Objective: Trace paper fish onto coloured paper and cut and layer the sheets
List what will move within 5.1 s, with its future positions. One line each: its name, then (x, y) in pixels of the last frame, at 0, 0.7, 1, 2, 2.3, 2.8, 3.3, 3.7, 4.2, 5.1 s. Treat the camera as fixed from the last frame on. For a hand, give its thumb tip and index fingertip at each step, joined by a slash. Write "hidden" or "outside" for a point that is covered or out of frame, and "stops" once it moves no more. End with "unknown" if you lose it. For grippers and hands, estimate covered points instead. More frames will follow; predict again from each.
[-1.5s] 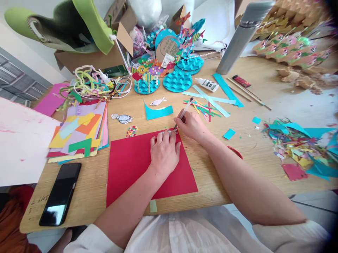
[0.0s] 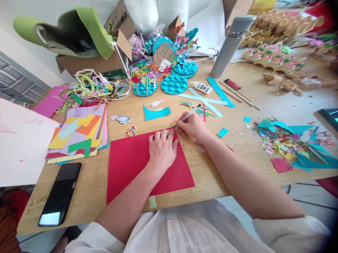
white pen with black end: (184, 119) (184, 121) (184, 121) (186, 120) (186, 121) (185, 121) (185, 122) (185, 122) (187, 119) (183, 127)

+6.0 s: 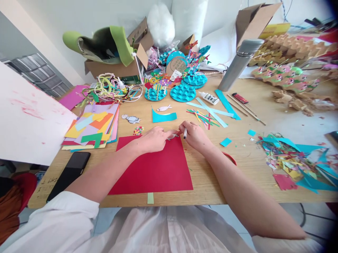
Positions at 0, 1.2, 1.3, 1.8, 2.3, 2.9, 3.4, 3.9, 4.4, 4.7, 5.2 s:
white pen with black end: (185, 133) (181, 139) (180, 139) (178, 140) (180, 138) (181, 138) (182, 138) (183, 137) (184, 137) (184, 136) (188, 133)
left hand: (162, 139)/(176, 133) (158, 138)/(171, 131) (159, 138)/(171, 131) (158, 138)/(171, 133) (159, 138)/(170, 135) stops
right hand: (182, 130)/(180, 132) (172, 141)/(172, 141) (172, 141)/(171, 140) (171, 141)/(171, 141) (173, 140)/(173, 141) (174, 140)/(175, 140) (174, 141)/(176, 141) (175, 140)/(177, 141) (175, 139)/(177, 140) (175, 139)/(178, 140) (177, 137)/(180, 137)

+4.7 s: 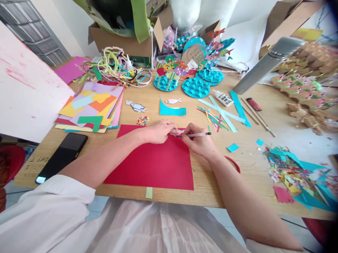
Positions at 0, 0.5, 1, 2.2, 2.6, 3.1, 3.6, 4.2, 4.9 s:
left hand: (165, 134)/(174, 132) (174, 133)/(176, 131) stops

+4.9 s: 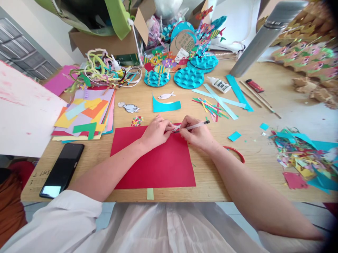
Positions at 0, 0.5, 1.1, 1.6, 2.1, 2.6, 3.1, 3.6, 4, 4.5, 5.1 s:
white pen with black end: (193, 126) (192, 127) (193, 126) (196, 123) stops
left hand: (172, 130)/(171, 130) (172, 130)/(171, 130) (171, 129)/(172, 130) (171, 130)/(171, 130) (171, 130)/(172, 131) (171, 131)/(179, 129) (172, 130)/(176, 127) (176, 127)/(179, 128) (177, 127)/(177, 130) (176, 128)/(180, 130) (175, 127)/(181, 129)
right hand: (181, 131)/(184, 131) (180, 131)/(185, 131) (180, 129)/(184, 130) (184, 128)/(186, 128) (186, 127)/(188, 127) stops

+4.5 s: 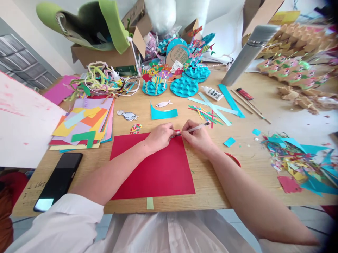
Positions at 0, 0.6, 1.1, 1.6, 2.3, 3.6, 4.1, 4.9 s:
white pen with black end: (193, 129) (193, 130) (194, 129) (194, 129) (196, 128) (192, 128) (194, 127) (202, 126)
right hand: (183, 134)/(185, 134) (184, 134)/(186, 134) (185, 133)/(186, 133) (185, 133)/(186, 133) (186, 132)/(188, 133) (185, 132)/(186, 132) (185, 131)/(186, 132) (185, 121)/(184, 125)

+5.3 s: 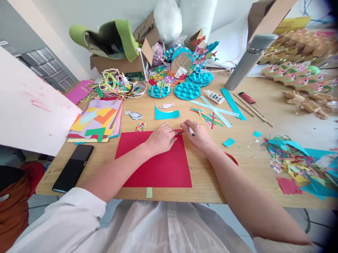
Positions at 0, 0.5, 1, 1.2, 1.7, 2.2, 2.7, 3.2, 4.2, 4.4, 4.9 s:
white pen with black end: (191, 131) (189, 130) (175, 114) (171, 116) (171, 119) (170, 120) (170, 121) (169, 121) (169, 122) (169, 122) (194, 127)
left hand: (176, 138)/(178, 135) (186, 148)/(178, 139) (186, 149)/(176, 140) (186, 149)/(176, 138) (185, 149)/(176, 137) (183, 148)/(175, 137) (181, 149)/(178, 145) (181, 151)/(177, 146) (182, 151)/(176, 144) (182, 151)/(177, 143) (182, 150)/(174, 145)
right hand: (182, 125)/(182, 130) (183, 127)/(181, 129) (162, 119)/(166, 123) (159, 122)/(166, 125) (160, 124)/(165, 128) (160, 124)/(165, 128) (160, 126)/(164, 129) (160, 127)/(164, 130) (163, 129)/(167, 132) (162, 130)/(166, 133) (178, 122)/(178, 120)

